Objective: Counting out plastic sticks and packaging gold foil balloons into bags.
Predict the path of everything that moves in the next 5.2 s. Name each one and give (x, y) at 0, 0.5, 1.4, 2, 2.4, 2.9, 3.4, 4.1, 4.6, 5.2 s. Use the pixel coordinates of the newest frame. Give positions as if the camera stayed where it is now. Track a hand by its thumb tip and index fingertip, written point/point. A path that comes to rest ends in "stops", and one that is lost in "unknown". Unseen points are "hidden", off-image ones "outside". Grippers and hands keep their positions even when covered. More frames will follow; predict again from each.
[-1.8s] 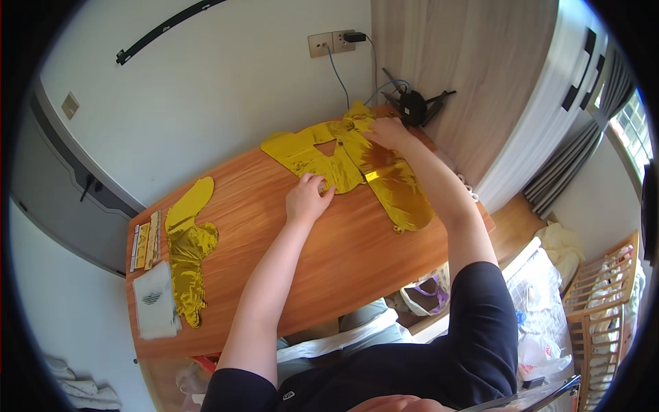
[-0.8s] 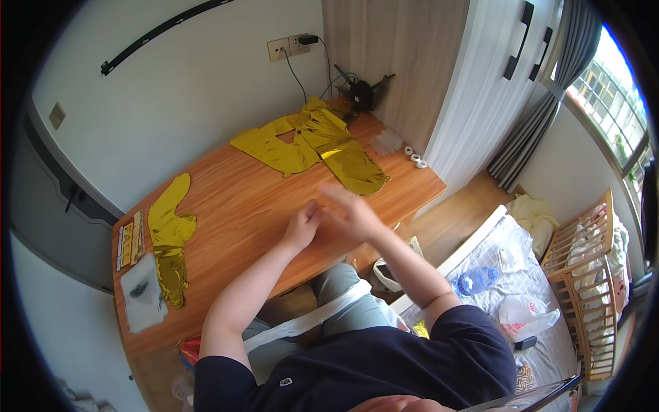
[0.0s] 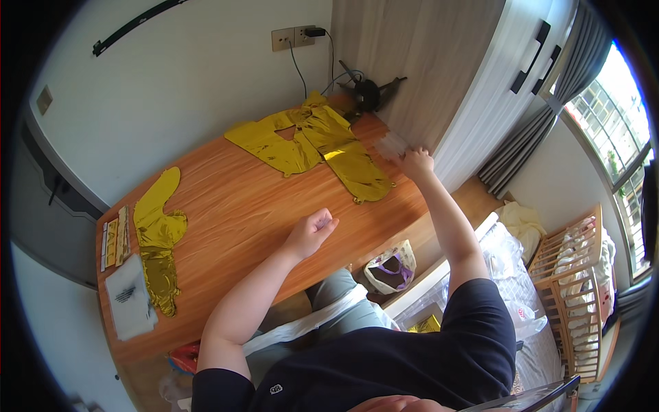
right hand: (389, 156)/(409, 151) (392, 156)/(409, 153) (381, 157)/(382, 151) (404, 164)/(407, 160) (403, 159)/(405, 155) (402, 157)/(404, 152) (403, 155)/(405, 149) (391, 159)/(394, 154) (387, 160)/(390, 157) (394, 164)/(395, 162)

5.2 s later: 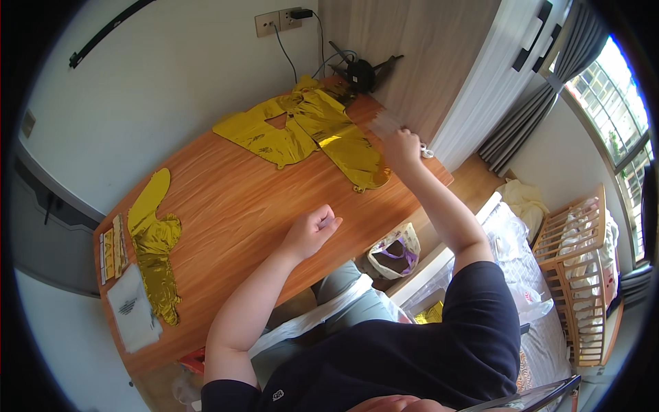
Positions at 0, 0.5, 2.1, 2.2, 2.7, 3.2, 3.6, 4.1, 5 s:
right hand: (391, 147)/(393, 145) (410, 116)/(404, 122) (383, 148)/(380, 145) (384, 144)/(381, 141) (373, 128)/(373, 127) (379, 122)/(380, 119) (380, 117)/(382, 117) (382, 117)/(386, 117) (385, 97)/(385, 97)

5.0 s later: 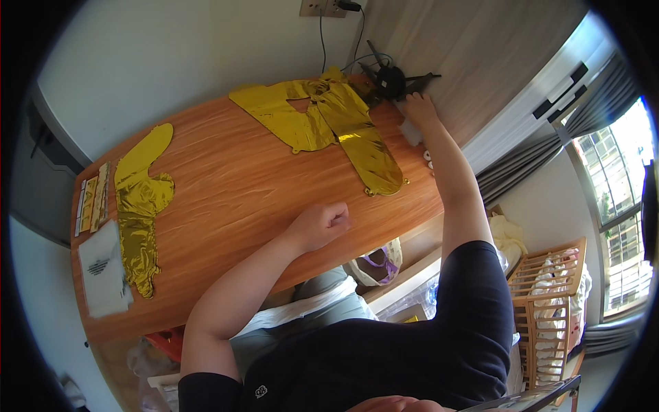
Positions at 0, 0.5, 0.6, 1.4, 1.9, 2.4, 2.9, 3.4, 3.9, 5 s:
left hand: (350, 223)/(337, 224) (350, 223)/(338, 224) (350, 223)/(338, 223) (352, 222)/(337, 224) (351, 223)/(336, 225) (350, 221)/(335, 224) (354, 222)/(338, 223) (297, 172)/(312, 175) (289, 170)/(306, 173) (290, 171)/(300, 178)
right hand: (409, 110)/(407, 109) (407, 111)/(408, 110) (408, 111)/(409, 110) (424, 128)/(417, 127) (415, 153)/(417, 153) (415, 155)/(415, 152) (415, 154)/(417, 148) (315, 208)/(319, 183) (299, 206)/(302, 193) (403, 140)/(404, 130)

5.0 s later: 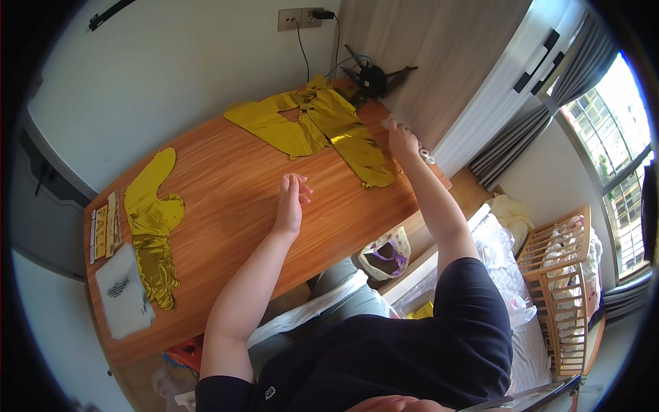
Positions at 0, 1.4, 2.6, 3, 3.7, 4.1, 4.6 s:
left hand: (291, 175)/(301, 181) (300, 176)/(297, 171) (305, 181)/(302, 175) (308, 179)/(306, 174) (312, 180)/(309, 174) (311, 182)/(309, 176) (306, 183)/(305, 179)
right hand: (393, 134)/(394, 124) (395, 141)/(400, 135) (400, 145)/(403, 139) (397, 156)/(399, 146) (393, 148)/(397, 141) (377, 134)/(377, 131) (414, 136)/(414, 120)

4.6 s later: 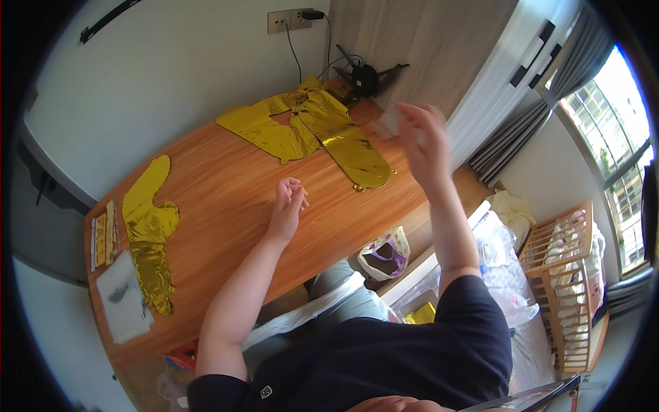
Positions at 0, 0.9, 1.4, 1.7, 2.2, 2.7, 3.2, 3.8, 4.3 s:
white plastic bag with red print: (513, 306) (509, 314) (504, 313) (493, 307) (479, 299) (485, 302) stops
left hand: (301, 186)/(300, 181) (479, 390)/(495, 382) (426, 346)/(436, 340) (389, 326)/(400, 316) (394, 329)/(403, 322) (389, 325)/(397, 318) (391, 325)/(396, 319) (380, 327)/(387, 319) (372, 327)/(378, 319)
right hand: (410, 138)/(410, 121) (530, 320)/(530, 320) (508, 290)/(505, 293) (479, 290)/(481, 286) (477, 288)/(480, 282) (474, 312)/(486, 307) (475, 310)/(487, 305) (469, 290)/(476, 287) (480, 286)/(486, 284)

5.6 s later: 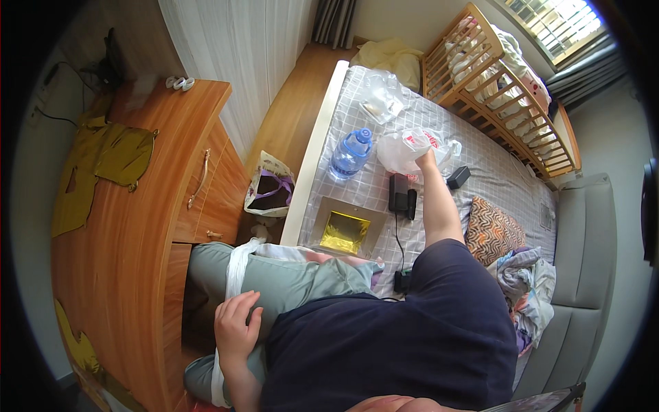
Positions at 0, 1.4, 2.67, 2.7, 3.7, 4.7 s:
white plastic bag with red print: (412, 150) (381, 216) (381, 216) (381, 216) hidden hidden
small bunch of clear plastic sticks: hidden (101, 288) (112, 251) (113, 237) hidden hidden
left hand: (258, 309)/(256, 296) (108, 283)/(99, 276) (98, 306)/(97, 285) (99, 306)/(99, 286) (130, 298)/(129, 296) (131, 297)/(131, 297)
right hand: (414, 146)/(414, 140) (109, 298)/(103, 298) (102, 267)/(116, 261) (101, 251)/(115, 243) (122, 105)/(134, 86) (121, 110)/(132, 83)

